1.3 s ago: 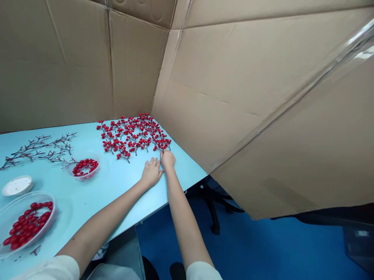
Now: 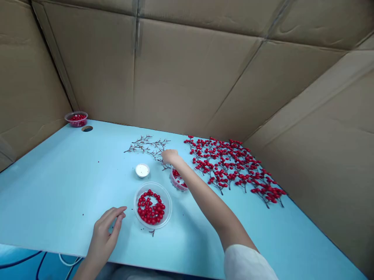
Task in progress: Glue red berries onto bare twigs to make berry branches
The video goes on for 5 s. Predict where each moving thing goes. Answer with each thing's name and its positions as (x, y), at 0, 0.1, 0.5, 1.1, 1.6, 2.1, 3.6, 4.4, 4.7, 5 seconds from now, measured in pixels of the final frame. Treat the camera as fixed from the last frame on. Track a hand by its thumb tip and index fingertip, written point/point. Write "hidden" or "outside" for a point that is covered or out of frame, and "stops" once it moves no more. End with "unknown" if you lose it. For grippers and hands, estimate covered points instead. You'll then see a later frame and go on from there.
bare brown twig: (165, 165) (165, 165) (166, 167) (163, 153) (163, 155) (170, 160) (165, 167) (163, 169) (160, 171) (160, 171)
left hand: (121, 214)/(127, 208) (118, 205)/(123, 201) (141, 159)/(145, 157) (139, 163)/(141, 159) (144, 179)/(143, 157) (145, 180)/(146, 164) (147, 176)/(148, 161) (147, 177)/(144, 154) (147, 179)/(144, 155) (142, 178)/(139, 153)

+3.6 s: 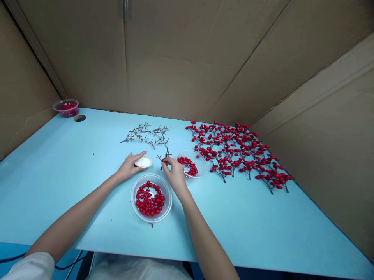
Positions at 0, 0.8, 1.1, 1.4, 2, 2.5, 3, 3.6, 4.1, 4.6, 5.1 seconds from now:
left hand: (146, 167)/(147, 151) (146, 168)/(142, 145) (146, 170)/(142, 145) (140, 169)/(136, 144) (117, 158)/(118, 149) (134, 166)/(136, 155) (150, 169)/(150, 153) (149, 167)/(147, 158) stops
right hand: (163, 163)/(160, 163) (162, 164)/(162, 162) (163, 165)/(163, 162) (179, 190)/(173, 182) (165, 236)/(161, 226) (183, 222)/(180, 224) (153, 155)/(149, 154) (150, 157)/(149, 159) (154, 157)/(154, 160) (152, 148)/(152, 151) (148, 152)/(148, 153)

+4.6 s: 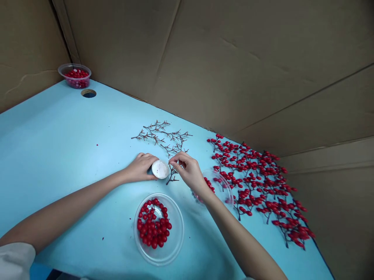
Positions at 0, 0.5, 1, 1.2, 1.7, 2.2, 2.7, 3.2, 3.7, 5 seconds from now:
right hand: (170, 160)/(169, 163) (162, 160)/(161, 162) (167, 167)/(164, 170) (168, 165)/(167, 167) (166, 162)/(164, 163) (156, 167)/(155, 170) (161, 160)/(161, 163) (167, 162)/(166, 165) (167, 169)/(166, 172) (164, 169)/(163, 171)

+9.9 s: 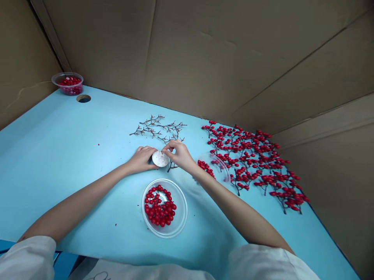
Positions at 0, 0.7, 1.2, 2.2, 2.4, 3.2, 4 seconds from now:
right hand: (163, 150)/(163, 152) (164, 158)/(163, 159) (164, 156)/(164, 157) (168, 152)/(167, 154) (170, 153)/(167, 154) (171, 162)/(169, 162) (169, 163)/(167, 162)

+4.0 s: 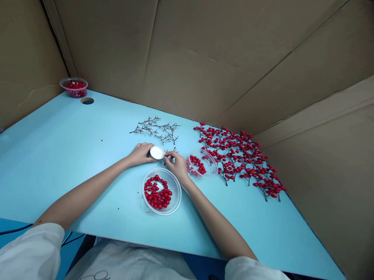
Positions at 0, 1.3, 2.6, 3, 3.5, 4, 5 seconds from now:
right hand: (166, 157)/(164, 156) (166, 158)/(164, 159) (165, 156)/(166, 157) (165, 158)/(167, 159) (171, 157)/(172, 158) (166, 155)/(165, 155) (172, 154)/(167, 155)

